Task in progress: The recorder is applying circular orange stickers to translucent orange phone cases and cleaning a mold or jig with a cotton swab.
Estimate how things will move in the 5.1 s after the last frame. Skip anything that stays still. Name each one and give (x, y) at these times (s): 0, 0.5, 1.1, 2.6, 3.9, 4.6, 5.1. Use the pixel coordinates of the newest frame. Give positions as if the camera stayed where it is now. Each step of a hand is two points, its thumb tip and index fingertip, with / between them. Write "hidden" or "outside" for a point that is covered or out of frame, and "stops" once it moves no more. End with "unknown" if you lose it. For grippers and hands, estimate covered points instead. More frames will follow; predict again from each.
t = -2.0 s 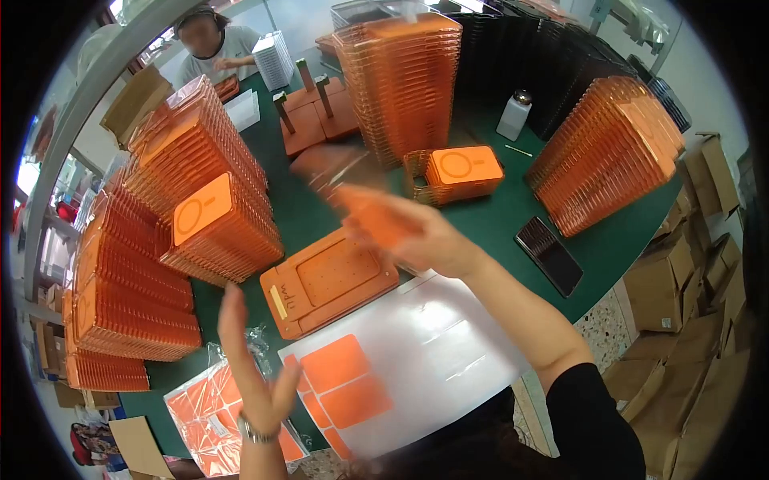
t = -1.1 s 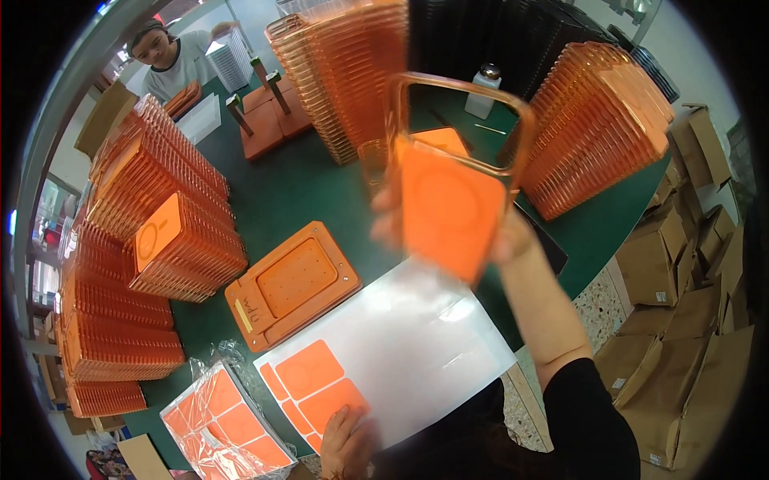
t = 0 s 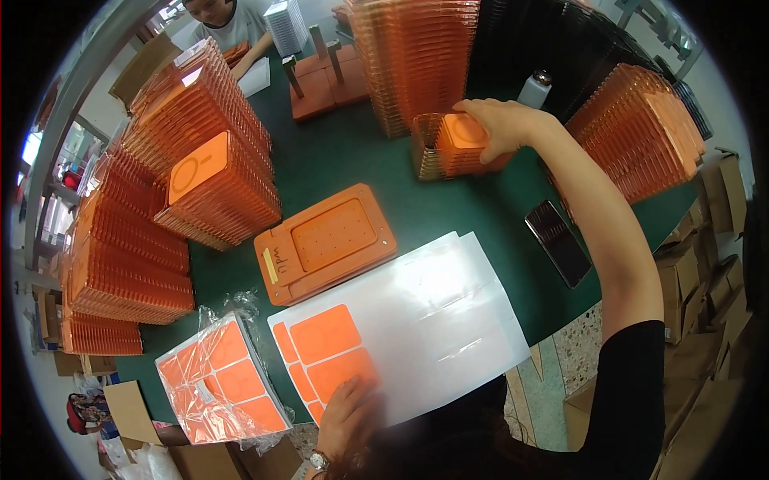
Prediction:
translucent orange phone case: (192, 172) (192, 172) hidden (187, 170) (322, 239) (309, 250) (419, 109)
orange sticker: (340, 372) (340, 372) (342, 371) (327, 240) hidden hidden hidden
left hand: (372, 414)/(377, 396) (343, 413)/(342, 393) (387, 429)/(382, 416) (158, 218)/(155, 204) (288, 277)/(256, 239) (297, 289)/(268, 237) (300, 322)/(256, 269)
right hand: (490, 163)/(464, 109) (455, 196)/(443, 146) (374, 389)/(364, 375) (326, 205)/(321, 192) (358, 191)/(373, 203) (330, 276)/(299, 217) (431, 151)/(424, 73)

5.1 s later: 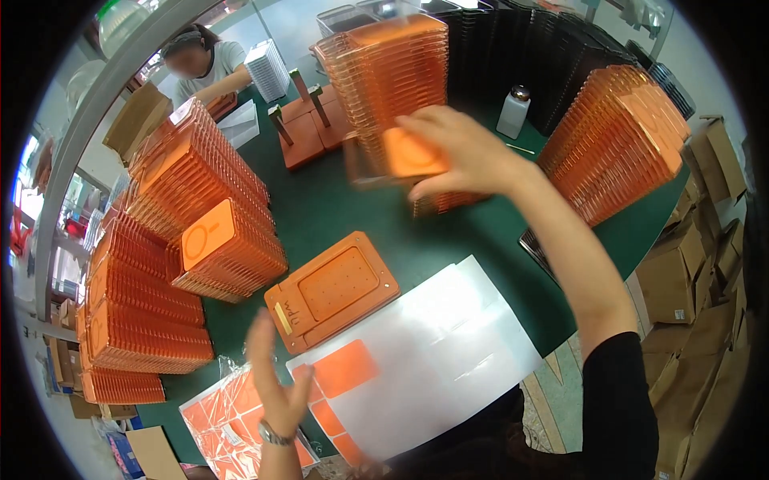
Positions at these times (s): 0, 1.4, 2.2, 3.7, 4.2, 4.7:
translucent orange phone case: (402, 156) (456, 157) stops
translucent orange phone case: (203, 238) (203, 238) (203, 238) (167, 303) (295, 292) (328, 281)
orange sticker: (344, 368) (348, 371) (326, 294) (329, 293) (353, 282) hidden
white sticker backing sheet: (421, 358) (426, 363) (412, 371) stops
left hand: (317, 367)/(270, 322) (423, 418)/(412, 397) (396, 422)/(388, 398) (153, 364)/(155, 356) (263, 338)/(263, 330) (302, 334)/(286, 315)
right hand: (420, 193)/(403, 117) (381, 382)/(376, 376) (326, 266)/(324, 259) (330, 285)/(326, 288) (330, 220)/(323, 221) (351, 239)/(364, 244)

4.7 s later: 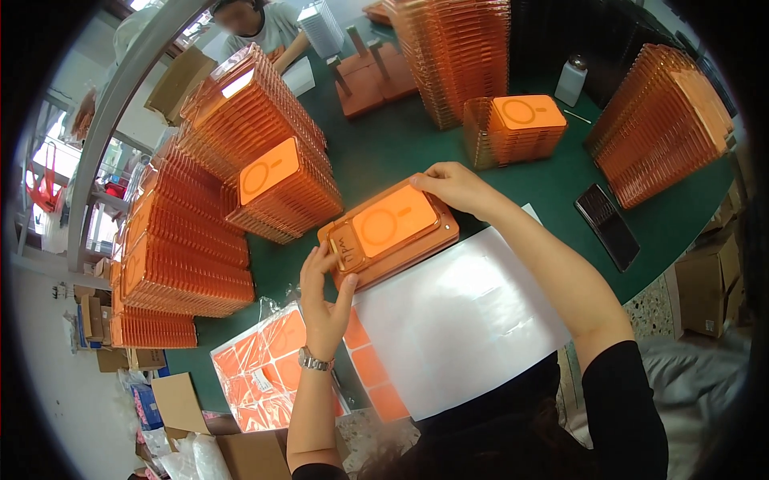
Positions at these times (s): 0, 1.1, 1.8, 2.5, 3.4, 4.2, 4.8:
translucent orange phone case: (383, 223) (370, 234) (572, 172) (575, 85) (508, 108) (518, 108) (518, 108)
white sticker backing sheet: (457, 319) (457, 319) (454, 337) hidden hidden hidden hidden
sheet of orange stickers: (368, 362) (368, 362) (368, 362) (368, 362) (368, 362) (443, 337) (453, 331)
left hand: (352, 275)/(337, 255) (350, 271)/(316, 224) (460, 382)/(454, 341) (247, 461)/(233, 445) (335, 390)/(337, 379) (495, 396)/(497, 376) (509, 372)/(519, 368)
right hand: (410, 183)/(421, 191) (393, 257)/(358, 202) (633, 203)/(517, 164) (606, 163)/(564, 72) (537, 131)/(508, 88) (520, 364)/(508, 344) (530, 369)/(525, 355)

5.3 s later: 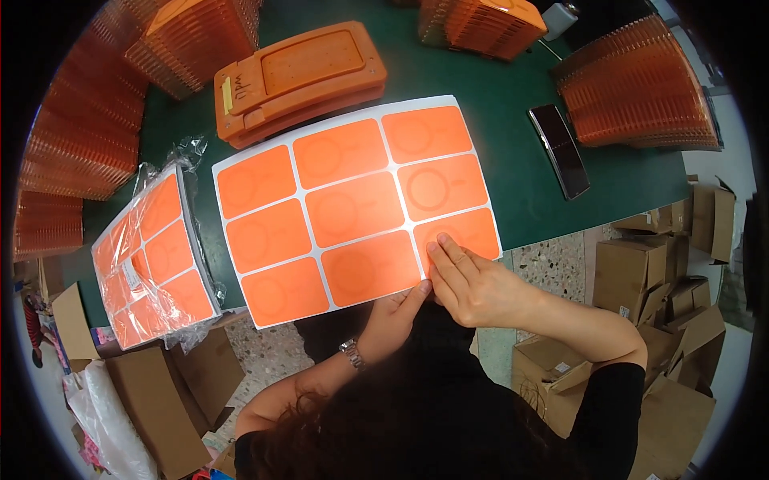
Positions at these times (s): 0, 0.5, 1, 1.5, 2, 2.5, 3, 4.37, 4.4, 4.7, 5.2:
translucent orange phone case: (172, 12) (172, 12) (172, 12) (172, 12) (172, 12) (172, 12) (270, 63) (276, 83) (278, 80) (276, 66) outside
orange sticker: (457, 241) (458, 231) (453, 227) (330, 62) (320, 81) (305, 85) (326, 81) hidden hidden hidden (479, 8)
left hand: (425, 284)/(440, 286) (433, 277)/(435, 262) (431, 254)/(425, 239) (398, 282)/(403, 255) (114, 66)/(109, 54) (129, 60)/(131, 57) (220, 120)/(218, 118) (252, 136)/(236, 69) (252, 135)/(234, 69) (256, 115)/(232, 57) (275, 148)/(234, 78)
right hand: (449, 283)/(446, 263) (454, 263)/(454, 250) (476, 255)/(472, 245) (350, 24)/(352, 18) (310, 46)/(311, 39) (295, 56)/(289, 52) (365, 18)/(364, 20) (300, 114)/(275, 50) (298, 114)/(272, 50) (303, 95)/(278, 31) (565, 4)/outside

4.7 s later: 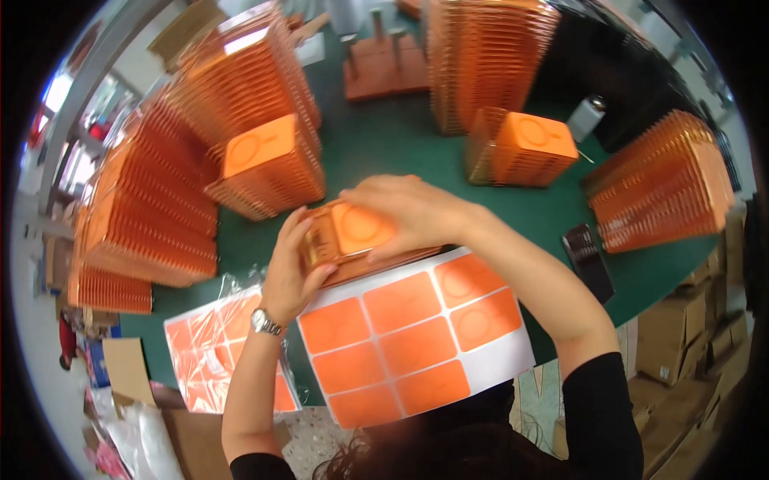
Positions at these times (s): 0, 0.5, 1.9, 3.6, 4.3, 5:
translucent orange phone case: (352, 230) (519, 180) (516, 120) (533, 132) stops
orange sticker: (433, 386) (433, 386) (433, 386) (433, 378) (428, 382) (429, 350)
left hand: (335, 262)/(309, 209) (361, 312)/(320, 249) (395, 360)/(375, 319) (397, 407)/(391, 376) (397, 411)/(414, 392) (398, 412)/(411, 393)
right hand: (377, 257)/(348, 190) (581, 233)/(453, 179) (528, 147)/(516, 86) (425, 405)/(422, 389) (435, 411)/(436, 399) (460, 358)/(456, 353)

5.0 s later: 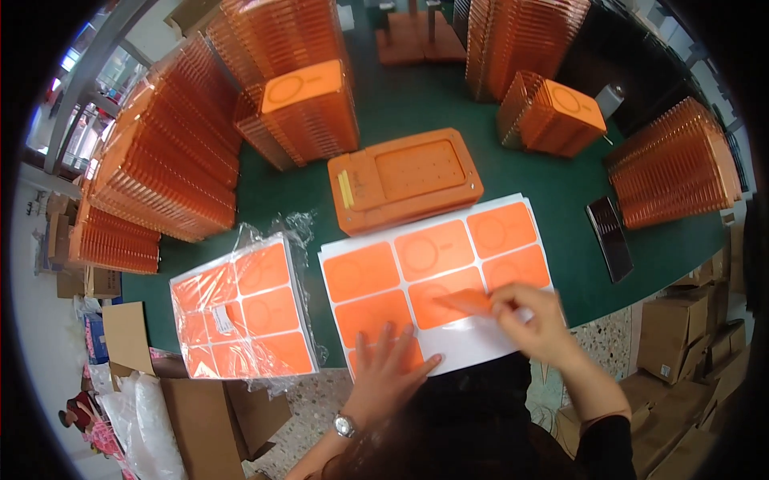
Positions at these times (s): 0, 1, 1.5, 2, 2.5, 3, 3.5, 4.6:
translucent orange phone case: (292, 89) (291, 89) (401, 167) (407, 170) (405, 171) (401, 165) (562, 94) (548, 137)
orange sticker: (466, 302) (412, 178) (452, 172) hidden hidden hidden hidden hidden
left hand: (420, 378)/(436, 356) (242, 125)/(242, 120) (353, 208)/(347, 207) (353, 205)/(334, 170) (350, 216)/(333, 171) (363, 203)/(334, 137) (409, 283)/(412, 250) (425, 389)/(433, 390)
right hand: (499, 311)/(495, 306) (414, 155)/(405, 146) (469, 139)/(465, 139) (445, 143)/(450, 157) (448, 195)/(442, 141) (414, 203)/(393, 134) (565, 126)/(557, 77) (439, 370)/(423, 355)

